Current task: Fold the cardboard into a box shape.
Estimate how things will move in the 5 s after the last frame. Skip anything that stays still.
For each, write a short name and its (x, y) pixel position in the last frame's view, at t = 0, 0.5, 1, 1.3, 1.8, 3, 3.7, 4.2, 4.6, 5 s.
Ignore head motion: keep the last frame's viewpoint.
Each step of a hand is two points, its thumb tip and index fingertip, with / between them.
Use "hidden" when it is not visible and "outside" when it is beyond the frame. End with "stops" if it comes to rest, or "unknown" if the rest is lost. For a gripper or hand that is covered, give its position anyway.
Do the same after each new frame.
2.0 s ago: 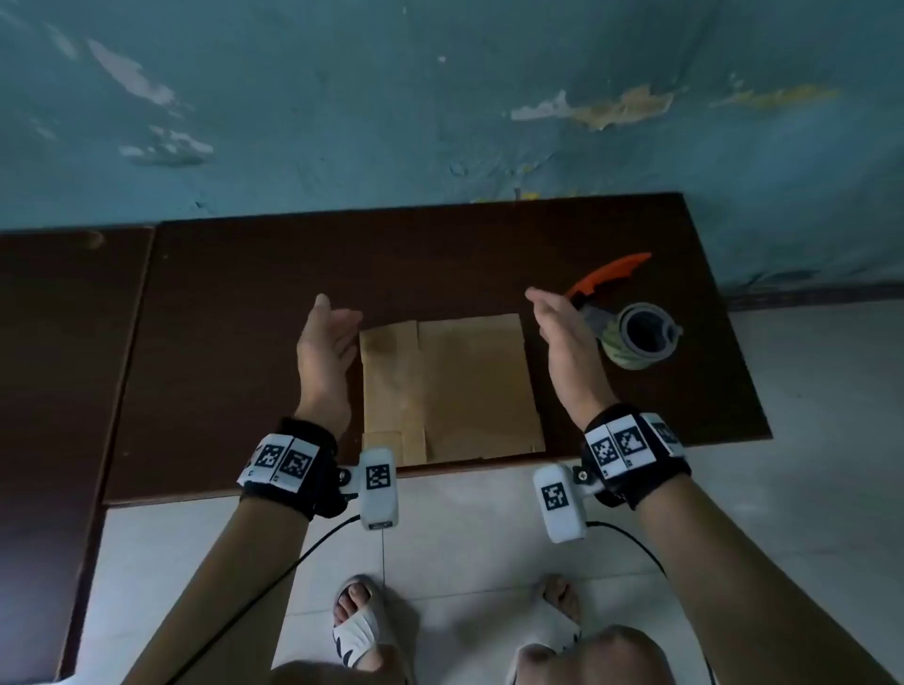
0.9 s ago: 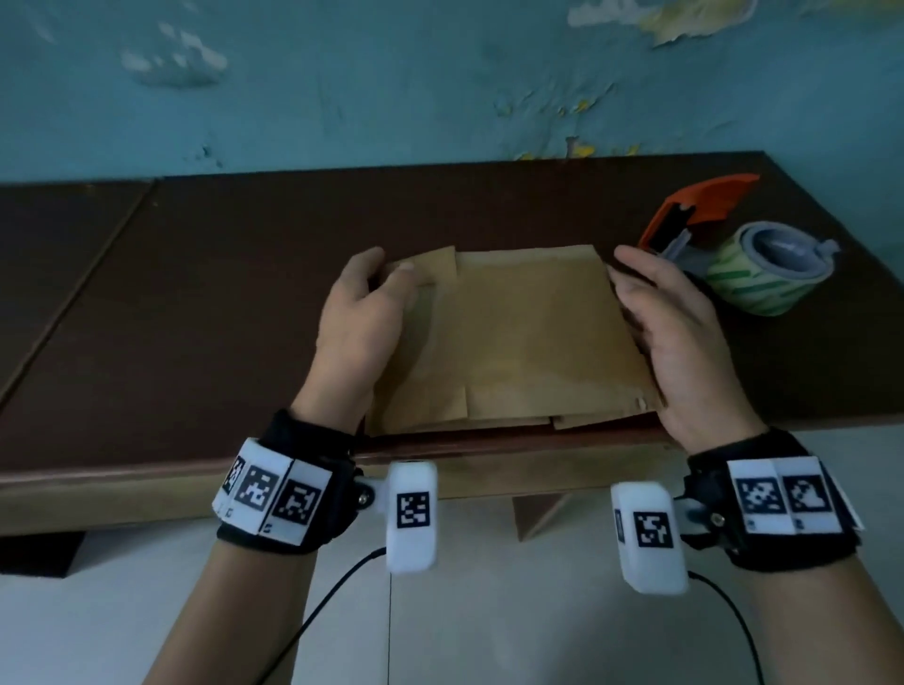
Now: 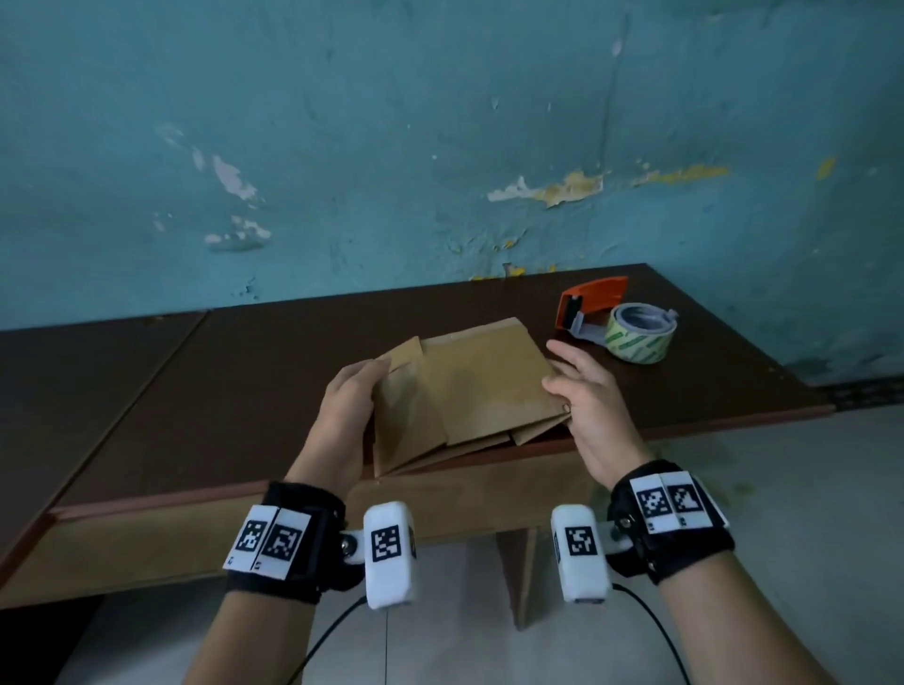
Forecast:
brown cardboard box: (469, 391) (437, 358) (431, 343) (444, 345) (441, 346) (432, 347) (435, 350) (436, 353) stops
left hand: (385, 361)/(384, 364) (348, 329)/(317, 332) (358, 292)/(336, 285) (344, 266)/(372, 271) (354, 270)/(380, 274) (366, 273)/(414, 278) (381, 308)/(387, 311) (380, 309)/(362, 257) (384, 315)/(371, 295) (383, 299)/(370, 303)
right hand: (548, 383)/(547, 346) (513, 358)/(512, 308) (468, 368)/(478, 309) (482, 342)/(499, 300) (470, 364)/(504, 298) (453, 361)/(482, 293) (456, 364)/(475, 313) (469, 343)/(477, 290) (472, 343)/(477, 299) (471, 344)/(482, 294)

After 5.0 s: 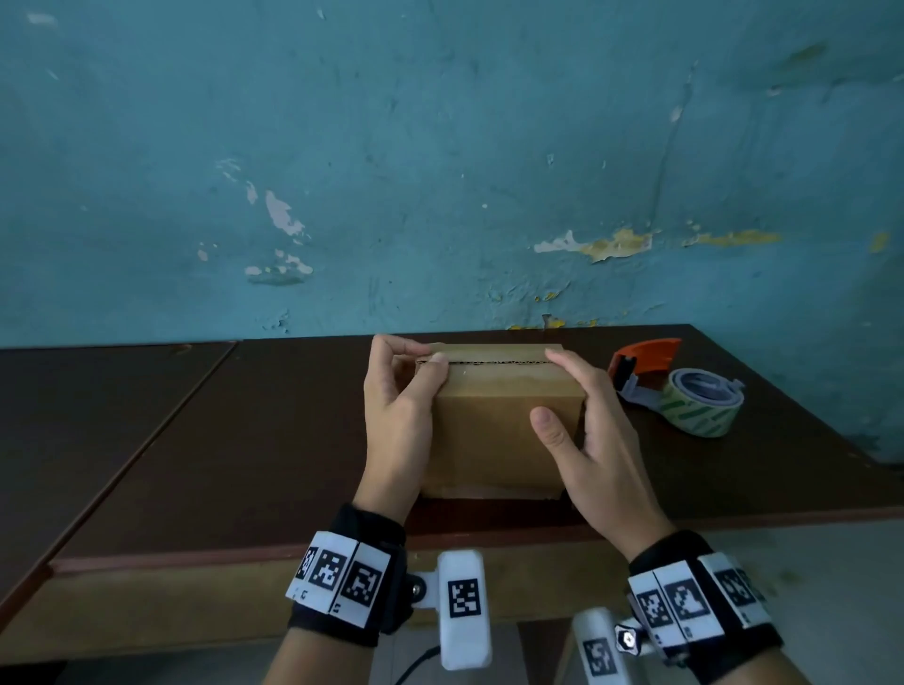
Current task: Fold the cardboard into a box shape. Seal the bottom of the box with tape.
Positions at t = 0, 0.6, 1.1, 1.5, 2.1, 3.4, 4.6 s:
brown cardboard box: (499, 422) (500, 432) (502, 434) (501, 436) (503, 434) (507, 434) (529, 441)
orange tape dispenser with tape roll: (679, 388) (679, 388) (679, 388) (679, 388) (679, 388) (687, 323) (527, 311)
left hand: (446, 353)/(432, 356) (435, 377)/(435, 358) (442, 392)/(440, 369) (448, 392)/(441, 368) (446, 388)/(450, 381) (450, 390)/(454, 385) (497, 377)/(480, 356)
right hand: (539, 410)/(551, 354) (528, 421)/(533, 377) (530, 385)/(539, 384) (529, 394)/(537, 365) (597, 366)/(592, 358) (698, 365)/(691, 331) (523, 372)/(553, 362)

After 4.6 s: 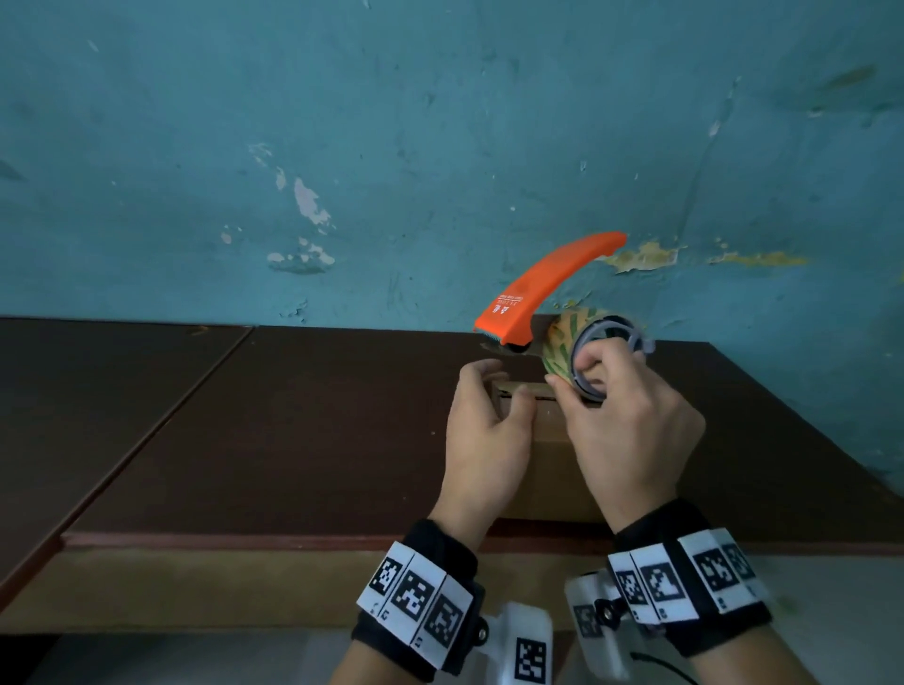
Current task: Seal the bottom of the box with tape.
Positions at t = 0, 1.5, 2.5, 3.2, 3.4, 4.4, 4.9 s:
orange tape dispenser with tape roll: (565, 318) (576, 340) (545, 340) (522, 359) (520, 359) (517, 356) (510, 377)
left hand: (524, 382)/(507, 360) (516, 384)/(490, 338) (464, 385)/(482, 382) (435, 429)/(458, 427) (426, 437)/(451, 429) (430, 419)/(445, 427) (446, 456)/(459, 468)
right hand: (552, 379)/(584, 371) (598, 362)/(593, 336) (580, 351)/(582, 338) (582, 374)/(576, 339) (583, 377)/(575, 343) (589, 375)/(591, 409) (579, 367)/(567, 373)

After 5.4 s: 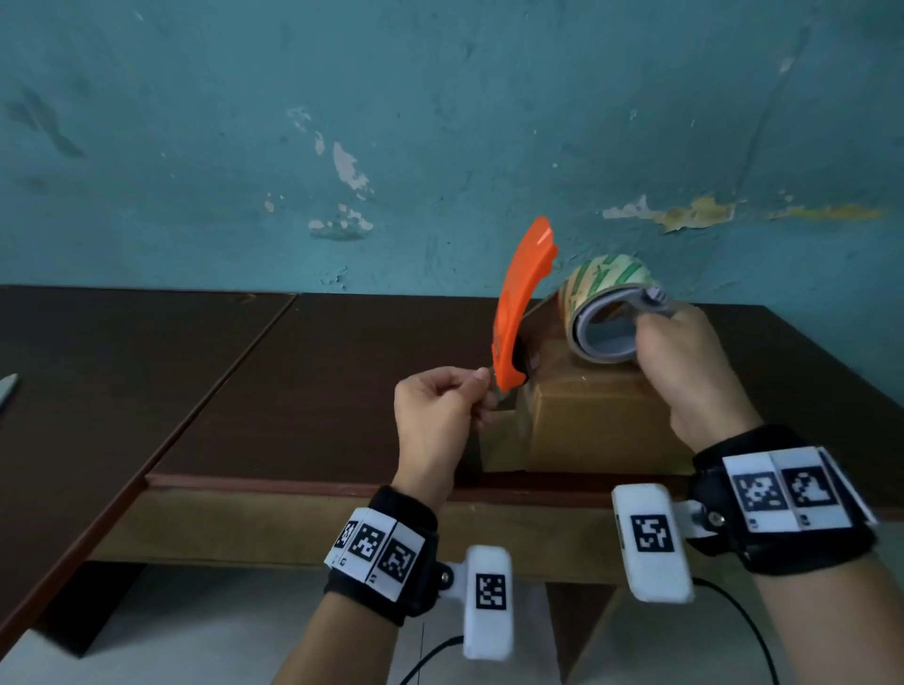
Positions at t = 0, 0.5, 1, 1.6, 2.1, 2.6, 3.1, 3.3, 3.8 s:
orange tape dispenser with tape roll: (576, 304) (552, 329) (568, 301) (579, 303) stops
left hand: (478, 378)/(489, 392) (472, 407)/(489, 409) (473, 387)/(486, 394) (492, 396)/(502, 409) (489, 400)/(498, 417) (513, 390)/(502, 402) (508, 404)/(486, 389) (514, 383)/(503, 369) (545, 376)/(509, 339)
right hand: (637, 324)/(613, 330) (592, 322)/(584, 300) (598, 318)/(593, 304) (619, 310)/(609, 298) stops

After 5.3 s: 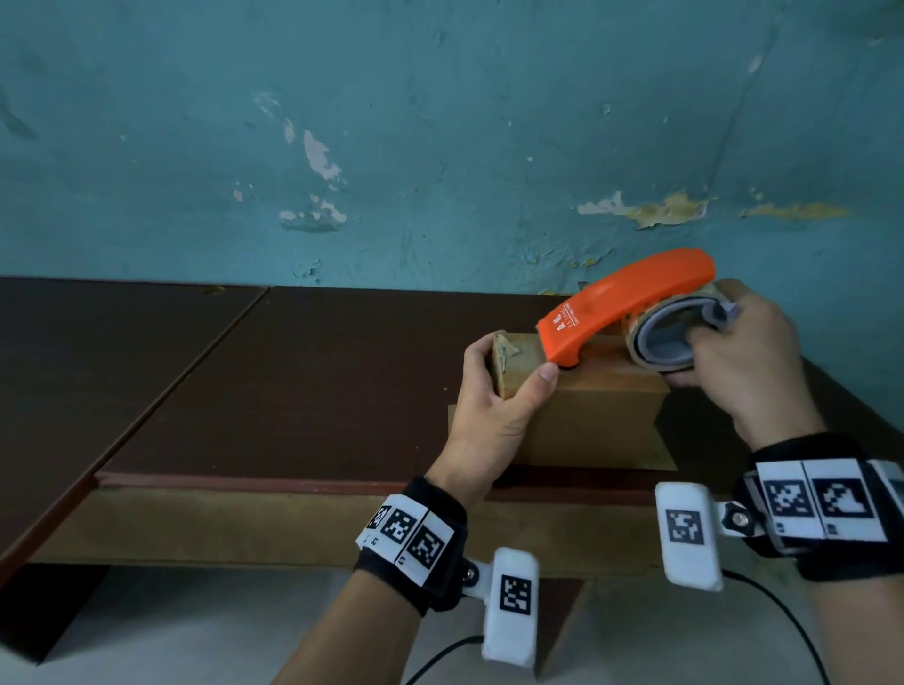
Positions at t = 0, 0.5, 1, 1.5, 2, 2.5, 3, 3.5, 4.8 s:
brown cardboard box: (579, 401) (586, 400) (593, 401) (590, 401) (583, 401) (581, 399) (581, 400) (557, 400) (554, 402)
orange tape dispenser with tape roll: (643, 314) (636, 307) (640, 317) (635, 306) (627, 290) (678, 309) (672, 301) (652, 306) (652, 296)
left hand: (557, 370)/(509, 335) (551, 368)/(537, 331) (548, 362)/(537, 317) (547, 365)/(545, 339) (560, 373)/(517, 319) (555, 372)/(529, 321) (551, 374)/(555, 352) (528, 372)/(534, 340) (605, 418)/(553, 298)
right hand: (695, 336)/(681, 299) (703, 320)/(685, 297) (689, 327)/(682, 297) (667, 314)/(666, 307) (662, 307)/(637, 302) (699, 334)/(706, 314) (713, 323)/(719, 299) (695, 330)/(694, 318) (657, 326)/(654, 315)

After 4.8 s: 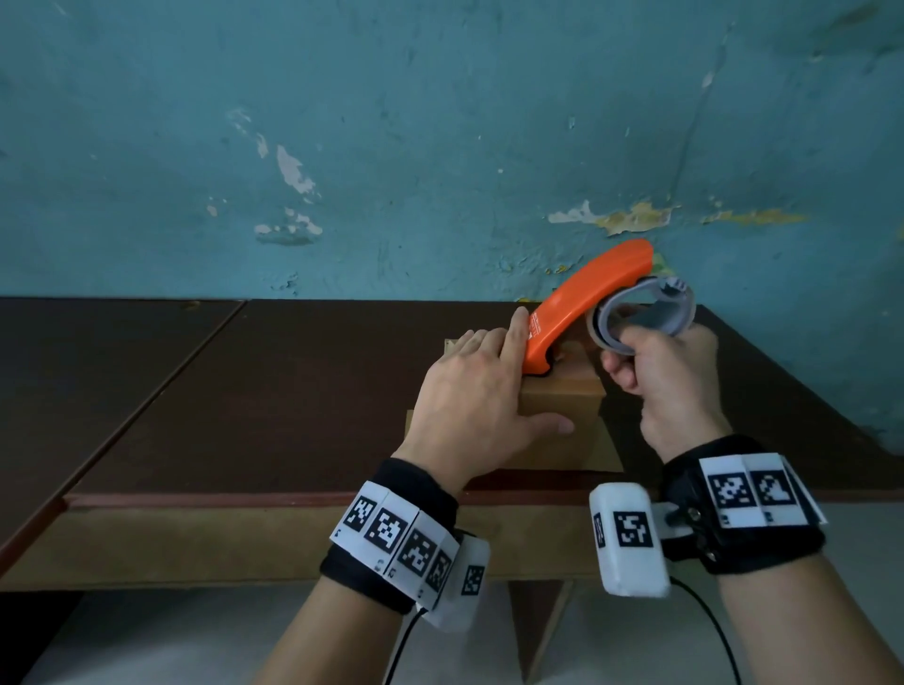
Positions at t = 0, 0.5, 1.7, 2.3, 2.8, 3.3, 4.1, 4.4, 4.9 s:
brown cardboard box: (523, 407) (524, 408) (523, 408) (522, 407) (507, 410) (508, 410) (507, 409) (506, 408) (492, 413)
orange tape dispenser with tape roll: (612, 302) (640, 303) (634, 303) (634, 296) (618, 299) (630, 301) (645, 301) (646, 303) (625, 305)
left hand: (572, 420)/(520, 306) (572, 417)/(527, 318) (558, 420)/(534, 352) (555, 396)/(540, 316) (590, 414)/(516, 340) (577, 416)/(519, 322) (573, 418)/(540, 345) (569, 422)/(539, 347) (594, 395)/(521, 390)
right hand: (618, 330)/(615, 321) (655, 330)/(660, 316) (649, 329)/(651, 320) (627, 308)/(621, 323) (612, 319)/(600, 327) (639, 330)/(634, 326) (653, 322)/(651, 303) (659, 331)/(652, 316) (638, 335)/(635, 329)

